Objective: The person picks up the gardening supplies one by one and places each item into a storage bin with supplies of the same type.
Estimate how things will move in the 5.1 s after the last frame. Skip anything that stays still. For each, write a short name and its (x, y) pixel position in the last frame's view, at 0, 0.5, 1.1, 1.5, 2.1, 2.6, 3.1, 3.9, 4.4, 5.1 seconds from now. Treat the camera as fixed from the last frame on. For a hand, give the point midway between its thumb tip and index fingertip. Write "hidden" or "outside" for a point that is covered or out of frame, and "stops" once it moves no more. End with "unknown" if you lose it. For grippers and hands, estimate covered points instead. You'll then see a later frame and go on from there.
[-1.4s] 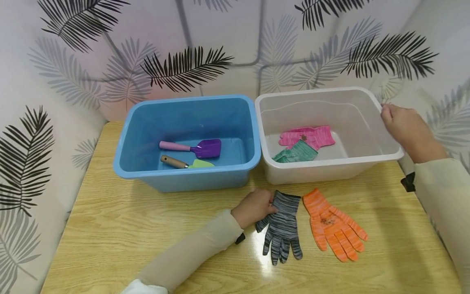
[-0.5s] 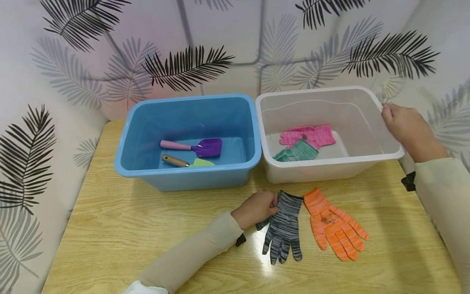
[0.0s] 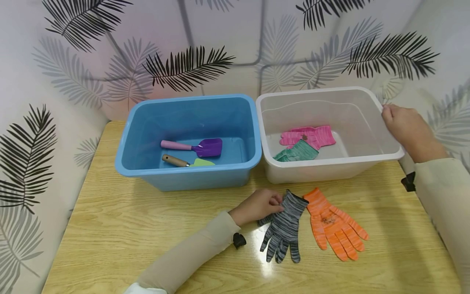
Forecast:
gray striped glove: (285, 225) (286, 225) (290, 221) (292, 217) (308, 206) (315, 170) (322, 127) (322, 81) (326, 87) (317, 127)
left hand: (281, 203) (283, 203) (289, 202) (292, 202) (303, 193) (310, 161) (316, 117) (313, 76) (320, 83) (321, 114)

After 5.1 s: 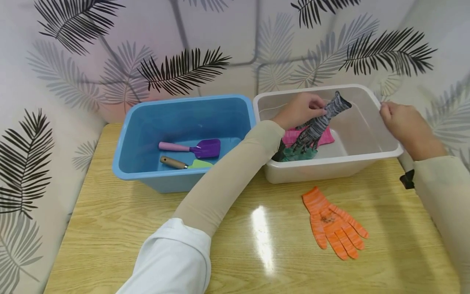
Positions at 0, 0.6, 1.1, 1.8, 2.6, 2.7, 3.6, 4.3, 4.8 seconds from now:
gray striped glove: (316, 127) (307, 139) (304, 145) (307, 153) (303, 155) stops
left hand: (320, 114) (314, 126) (312, 137) (314, 146) (316, 141) (317, 139) (331, 106) (362, 131) (372, 190)

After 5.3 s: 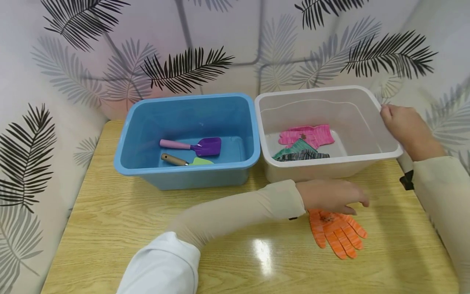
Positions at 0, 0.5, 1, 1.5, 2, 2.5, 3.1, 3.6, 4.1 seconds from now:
left hand: (353, 208) (336, 203) (327, 205) (326, 205) (325, 205) (325, 207) (322, 208) (321, 210) (327, 210)

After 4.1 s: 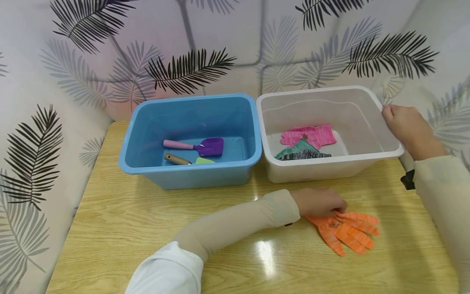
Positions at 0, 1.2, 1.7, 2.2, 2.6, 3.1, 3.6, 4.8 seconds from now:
orange glove: (342, 225) (357, 215) (361, 178) (345, 120) (337, 102) (346, 95) (337, 103) hidden
left hand: (329, 209) (347, 207) (350, 166) (332, 113) (325, 101) (332, 93) (324, 101) unknown

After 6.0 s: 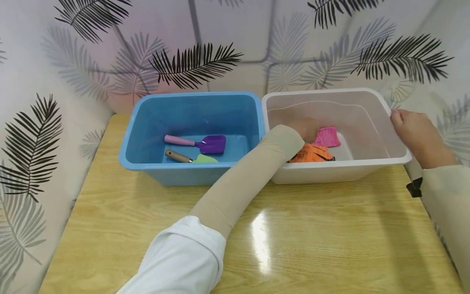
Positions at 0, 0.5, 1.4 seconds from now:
left hand: (311, 135) (330, 118) unknown

